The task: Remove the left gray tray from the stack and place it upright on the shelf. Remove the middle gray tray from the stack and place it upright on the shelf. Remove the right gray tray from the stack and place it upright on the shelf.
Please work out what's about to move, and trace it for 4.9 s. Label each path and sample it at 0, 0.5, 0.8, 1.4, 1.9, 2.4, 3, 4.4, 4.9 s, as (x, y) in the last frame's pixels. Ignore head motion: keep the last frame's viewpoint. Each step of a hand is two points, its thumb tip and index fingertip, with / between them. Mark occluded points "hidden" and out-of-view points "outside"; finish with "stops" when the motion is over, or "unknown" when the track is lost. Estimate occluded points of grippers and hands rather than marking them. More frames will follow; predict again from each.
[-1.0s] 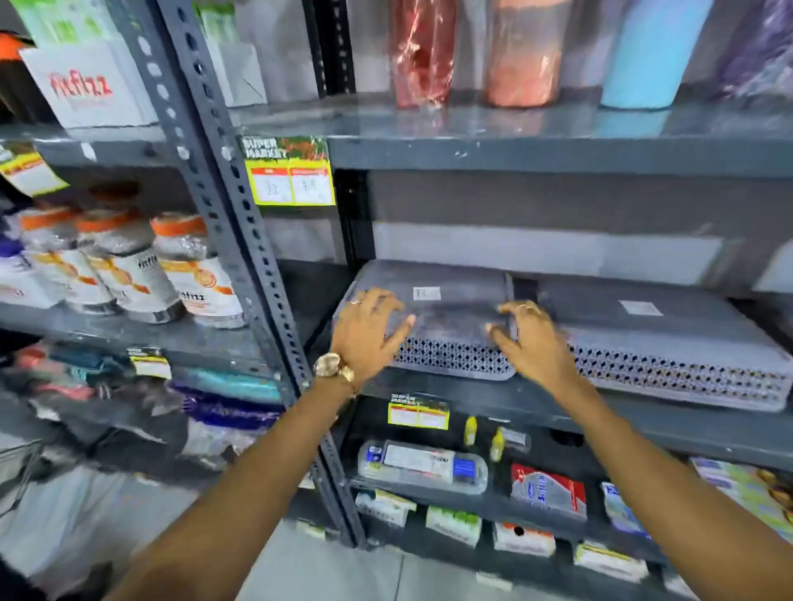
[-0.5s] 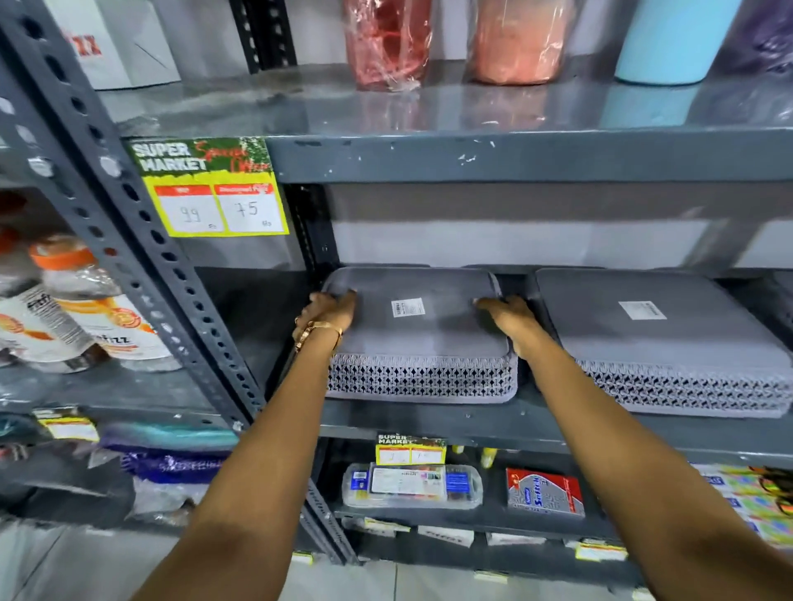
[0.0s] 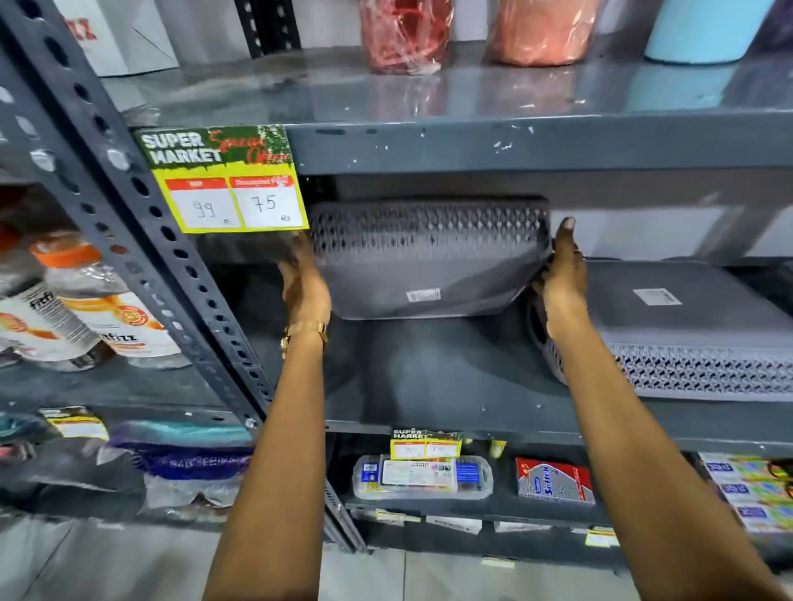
gray perforated plastic tray: (428, 258) (424, 331) (398, 331) stops
gray perforated plastic tray: (675, 325) (675, 325) (675, 325) (689, 310) (730, 303) (713, 335) (725, 334) stops
left hand: (294, 233)/(285, 252) (343, 311)/(301, 328) (507, 280)/(472, 258) (627, 260)/(561, 264) (621, 273)/(552, 282) (650, 335)/(610, 319) outside outside (787, 344)/(758, 311)
right hand: (572, 210)/(542, 233) (516, 324)/(526, 340) (614, 283)/(608, 290) (779, 245)/(757, 281) outside outside outside outside outside

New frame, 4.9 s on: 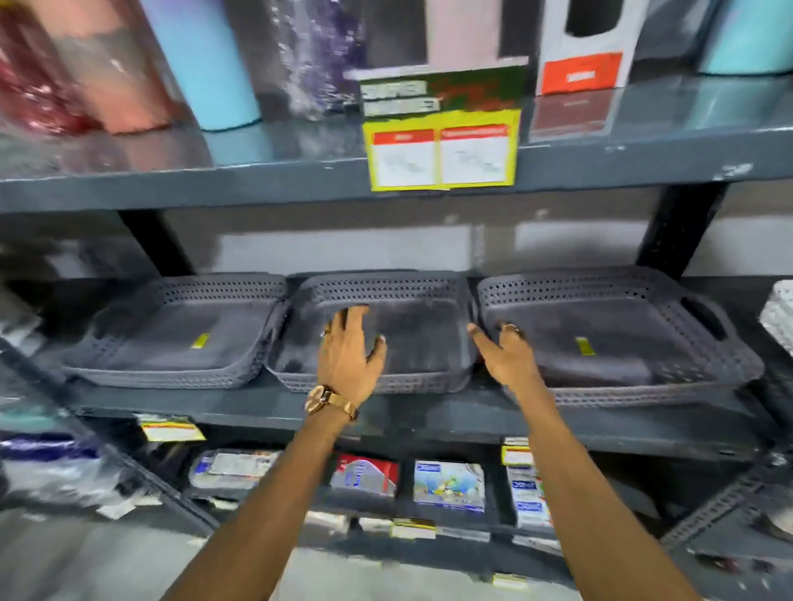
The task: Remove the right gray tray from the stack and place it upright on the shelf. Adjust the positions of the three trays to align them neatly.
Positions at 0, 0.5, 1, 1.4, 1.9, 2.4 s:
gray perforated plastic tray: (183, 332) (190, 334) (210, 311) (211, 312) (187, 347) (187, 347)
gray perforated plastic tray: (378, 332) (358, 334) (364, 311) (363, 315) (358, 347) (360, 348)
gray perforated plastic tray: (601, 338) (554, 343) (548, 317) (547, 318) (567, 359) (562, 352)
left hand: (379, 339)/(367, 312) (270, 356)/(250, 340) (273, 333)/(277, 286) (273, 335)/(275, 287) (261, 366)/(254, 319) (260, 365)/(253, 317)
right hand: (468, 328)/(494, 334) (446, 350)/(482, 355) (460, 328)/(468, 312) (458, 330)/(469, 320) (467, 374)/(475, 361) (465, 373)/(478, 356)

